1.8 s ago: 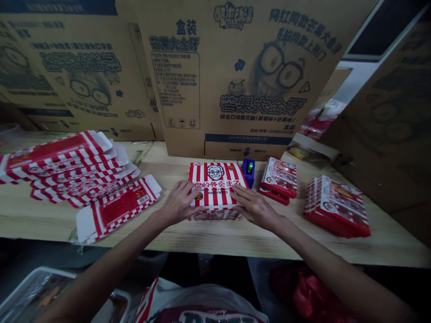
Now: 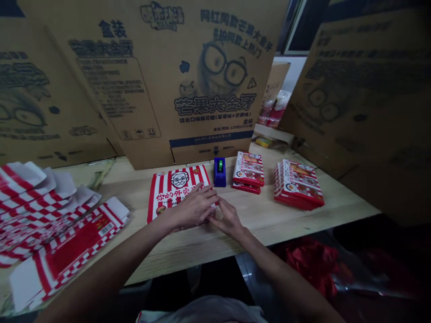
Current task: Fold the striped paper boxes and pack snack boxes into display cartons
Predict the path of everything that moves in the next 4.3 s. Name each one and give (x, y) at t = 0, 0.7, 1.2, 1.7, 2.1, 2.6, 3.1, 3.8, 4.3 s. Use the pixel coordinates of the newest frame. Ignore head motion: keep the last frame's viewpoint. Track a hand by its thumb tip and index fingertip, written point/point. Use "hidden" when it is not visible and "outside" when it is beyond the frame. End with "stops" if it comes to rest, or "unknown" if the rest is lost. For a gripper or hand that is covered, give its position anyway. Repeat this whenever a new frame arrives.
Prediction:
red-and-white striped display carton: (179, 194) (178, 192) (172, 196) (164, 186) (164, 187) (165, 188) (164, 189) (165, 189) (161, 191)
left hand: (214, 208)/(221, 203) (203, 213)/(207, 197) (171, 220)/(176, 208) (163, 209)/(167, 196) (162, 205)/(165, 196) (162, 205)/(165, 198) stops
right hand: (209, 214)/(211, 200) (206, 211)/(211, 193) (201, 213)/(194, 209) (193, 197)/(186, 191) (217, 180)/(228, 175) (218, 176)/(222, 177) (221, 169)/(223, 169) (224, 185)/(225, 190) (170, 207)/(175, 207)

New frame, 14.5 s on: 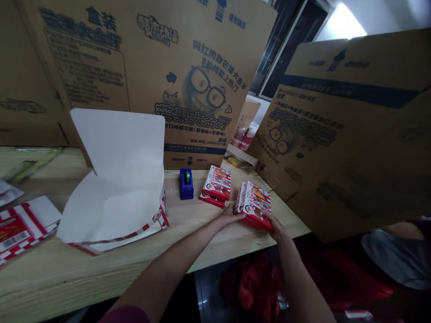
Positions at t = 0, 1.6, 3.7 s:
red-and-white striped display carton: (120, 202) (120, 202) (122, 213)
stack of striped snack boxes: (255, 205) (228, 237) (122, 149)

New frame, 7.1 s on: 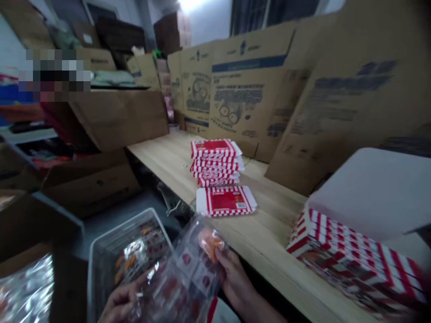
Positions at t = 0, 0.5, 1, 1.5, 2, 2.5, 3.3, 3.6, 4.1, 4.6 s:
clear plastic snack tray: (183, 274) (313, 273) outside outside (351, 310) outside (347, 310) outside hidden hidden
red striped paper box: (215, 147) (215, 175) (215, 201) (215, 227) (231, 237) (258, 247) (273, 266) (283, 261) outside outside
right hand: (219, 247)/(212, 243) (344, 269)/(334, 245) outside (338, 291)/(318, 268) (339, 262)/(324, 250) (336, 275)/(325, 258) outside/(363, 306) (356, 316)/(374, 318) outside/(367, 317) outside

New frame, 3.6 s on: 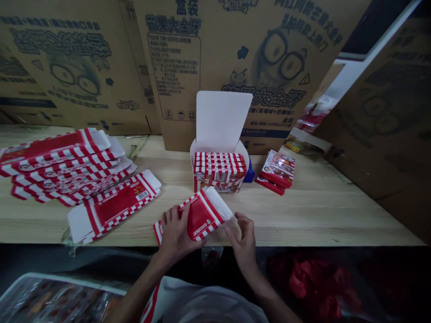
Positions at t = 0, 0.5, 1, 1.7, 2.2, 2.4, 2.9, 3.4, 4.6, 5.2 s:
red striped paper box: (193, 218) (211, 265) (212, 274) (209, 276) (211, 273) (212, 272) (210, 274) (211, 252) (213, 271) (217, 280)
left hand: (202, 241)/(191, 206) (200, 240)/(194, 216) (201, 235)/(196, 239) (199, 231)/(200, 235) (202, 239)/(205, 233) (205, 236)/(207, 228) (206, 232)/(203, 235) (204, 229)/(202, 232) (206, 230)/(203, 234) (216, 237)/(215, 239)
right hand: (224, 227)/(233, 218) (230, 233)/(232, 220) (227, 233)/(229, 228) (221, 232)/(222, 232) (225, 234)/(224, 232) (226, 234)/(224, 230) (226, 233)/(224, 231) (251, 171)/(250, 170) (252, 180)/(251, 187) (220, 249)/(226, 241)

